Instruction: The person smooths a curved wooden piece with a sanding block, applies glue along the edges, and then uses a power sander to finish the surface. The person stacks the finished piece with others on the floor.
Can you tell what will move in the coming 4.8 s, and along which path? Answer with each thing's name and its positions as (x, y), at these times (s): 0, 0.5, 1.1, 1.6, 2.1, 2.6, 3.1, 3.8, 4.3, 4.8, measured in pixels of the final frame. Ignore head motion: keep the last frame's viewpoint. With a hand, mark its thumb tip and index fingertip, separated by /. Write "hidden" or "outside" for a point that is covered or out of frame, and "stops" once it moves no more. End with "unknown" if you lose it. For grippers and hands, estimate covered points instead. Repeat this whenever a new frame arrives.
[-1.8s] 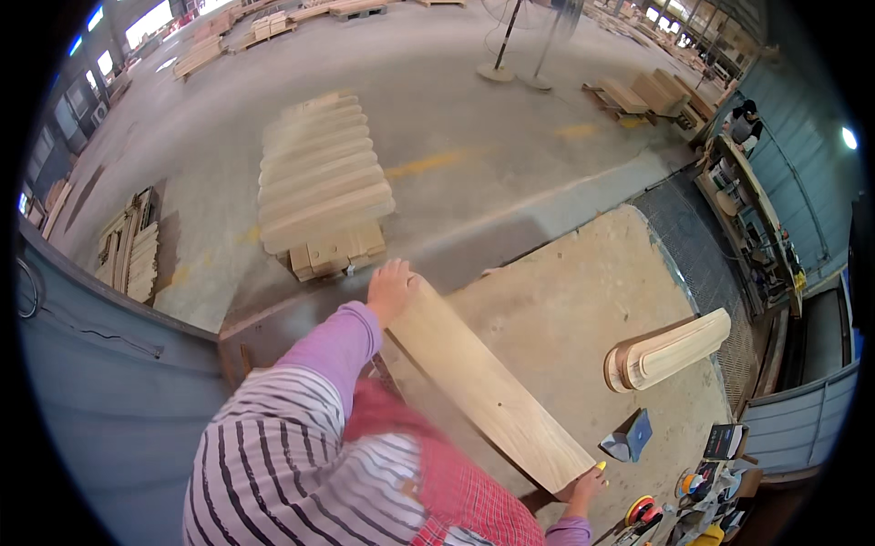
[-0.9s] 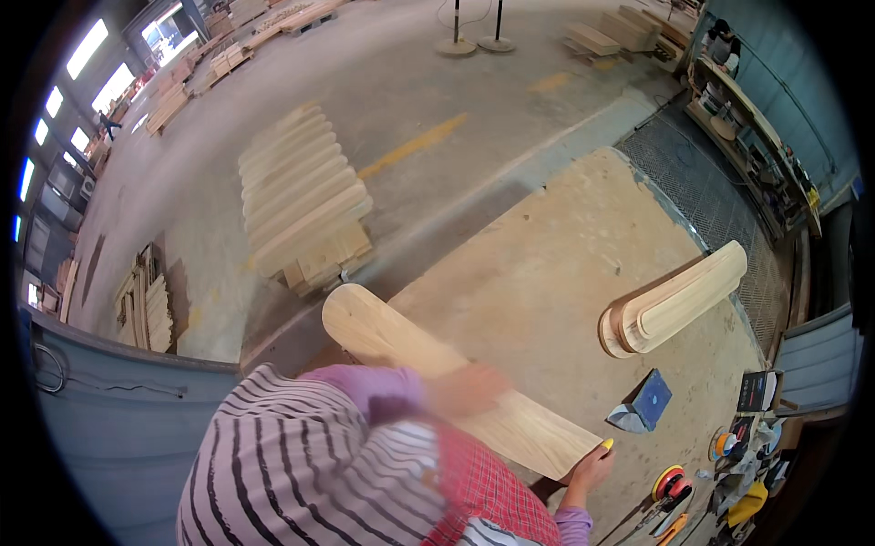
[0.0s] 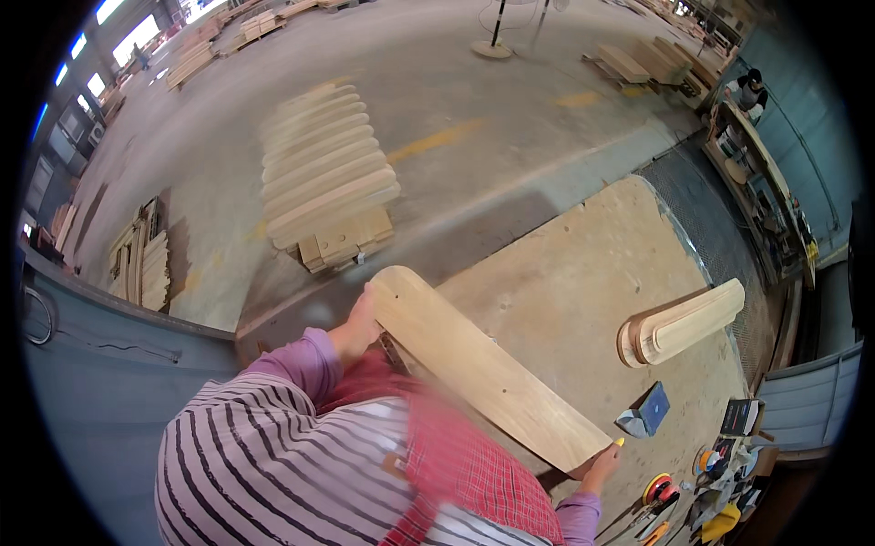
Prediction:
long rounded wooden piece: (485, 375) (340, 228) (259, 162) (307, 157) (335, 155) (334, 143) (370, 196) stops
left hand: (364, 282)/(386, 284) (330, 210)/(345, 211) (250, 196)/(271, 184) (292, 204)/(310, 215) (305, 185)/(313, 196) (318, 188)/(322, 200) (346, 281)/(346, 293) (294, 223)/(293, 224) (385, 230)/(384, 231) (500, 281)/(504, 241)
right hand: (619, 443)/(608, 445) (607, 404)/(583, 393) (407, 215)/(403, 226) (412, 152)/(411, 160) (393, 145)/(396, 154) (380, 147)/(386, 152) (408, 193)/(413, 192) (370, 245)/(386, 253) (506, 370)/(535, 376) (536, 401)/(560, 406)

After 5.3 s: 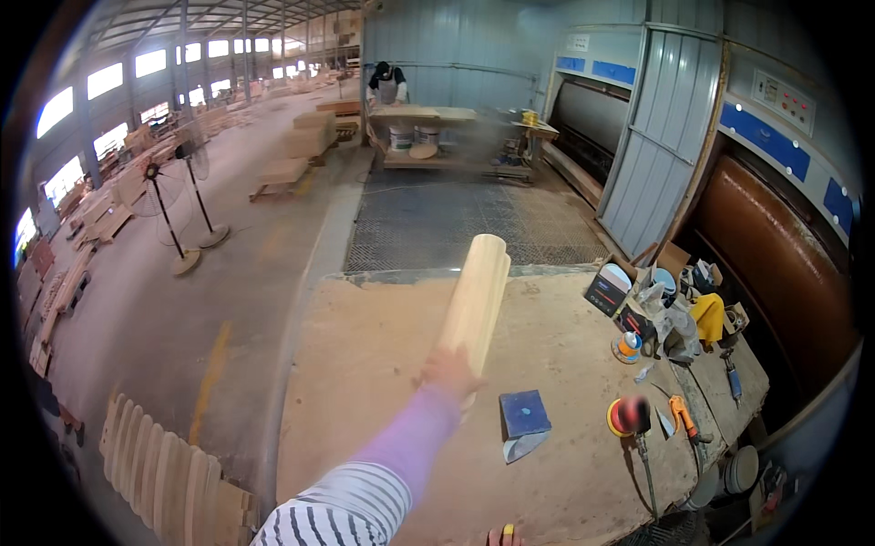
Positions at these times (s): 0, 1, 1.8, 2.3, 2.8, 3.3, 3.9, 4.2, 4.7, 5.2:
long rounded wooden piece: (487, 325) (468, 335) (425, 473) (478, 545) (488, 541) outside outside outside (498, 545) outside
long rounded wooden piece: (472, 311) (390, 340) stops
red and yellow power sander: (629, 416) (629, 416) (629, 416) (625, 409) (645, 486) (632, 525) outside outside outside outside
blue sandpaper sheets: (524, 416) (524, 416) (567, 377) (562, 362) stops
left hand: (481, 382)/(461, 351) (468, 385)/(435, 351) outside/(335, 509) outside/(368, 533) outside/(389, 524) outside/(392, 544) outside/(451, 536) outside/(444, 537) stops
right hand: outside/(499, 533) outside/(489, 541) (553, 409)/(557, 395) (622, 410)/(644, 384) (664, 492)/(638, 484) (638, 526)/(659, 508) outside (609, 544)/(618, 535) outside outside

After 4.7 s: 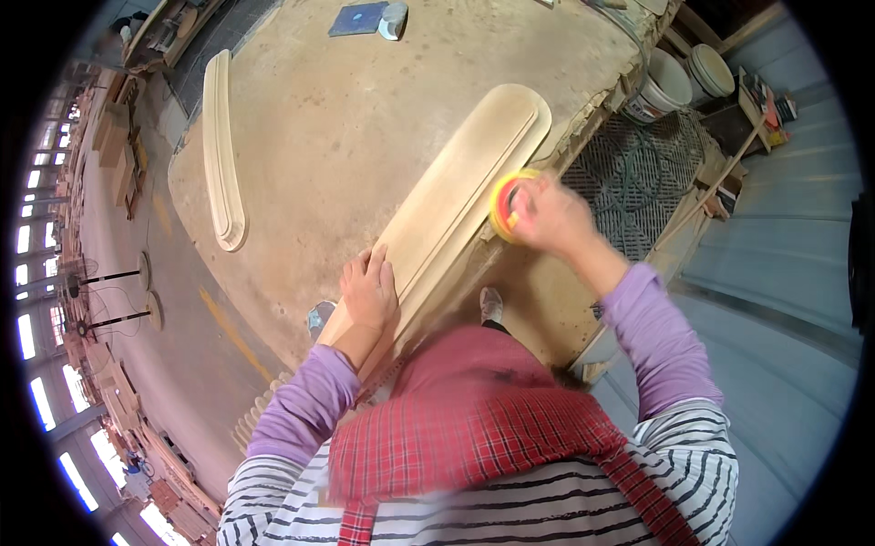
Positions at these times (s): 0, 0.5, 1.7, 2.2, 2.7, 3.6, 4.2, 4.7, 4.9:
long rounded wooden piece: (440, 218) (430, 230) (389, 284) (389, 285) (391, 274) (376, 287) (389, 283) (397, 274) (385, 282)
red and yellow power sander: (518, 206) (442, 306) (384, 371) (384, 370) (481, 232) (379, 361) (392, 359) (509, 201) (426, 307)
left hand: (387, 267)/(384, 248) (387, 267)/(379, 245) (366, 346)/(341, 295) (365, 347)/(338, 302) (358, 353)/(336, 309) (336, 215)/(337, 200) (360, 306)/(352, 280) (355, 316)/(348, 288) (357, 307)/(349, 281)
right hand: (519, 203)/(522, 190) (443, 304)/(445, 290) (393, 361)/(392, 346) (386, 370)/(388, 355) (488, 218)/(497, 199) (389, 364)/(388, 348) (389, 358)/(394, 348) (515, 187)/(521, 160) (429, 298)/(434, 279)

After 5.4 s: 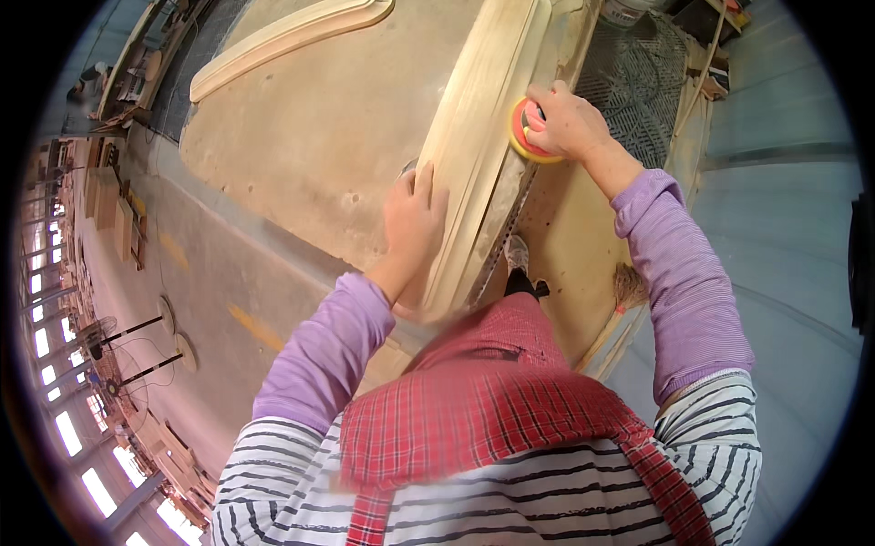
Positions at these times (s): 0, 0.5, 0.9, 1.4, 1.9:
long rounded wooden piece: (479, 136) (468, 144) (465, 146) (465, 151) (469, 144)
red and yellow power sander: (539, 130) (495, 230) (471, 292) (478, 269) (488, 234)
right hand: (531, 125)/(529, 110) (496, 235)/(496, 222) (471, 305)/(467, 289) (480, 279)/(477, 261) (489, 251)/(482, 229)

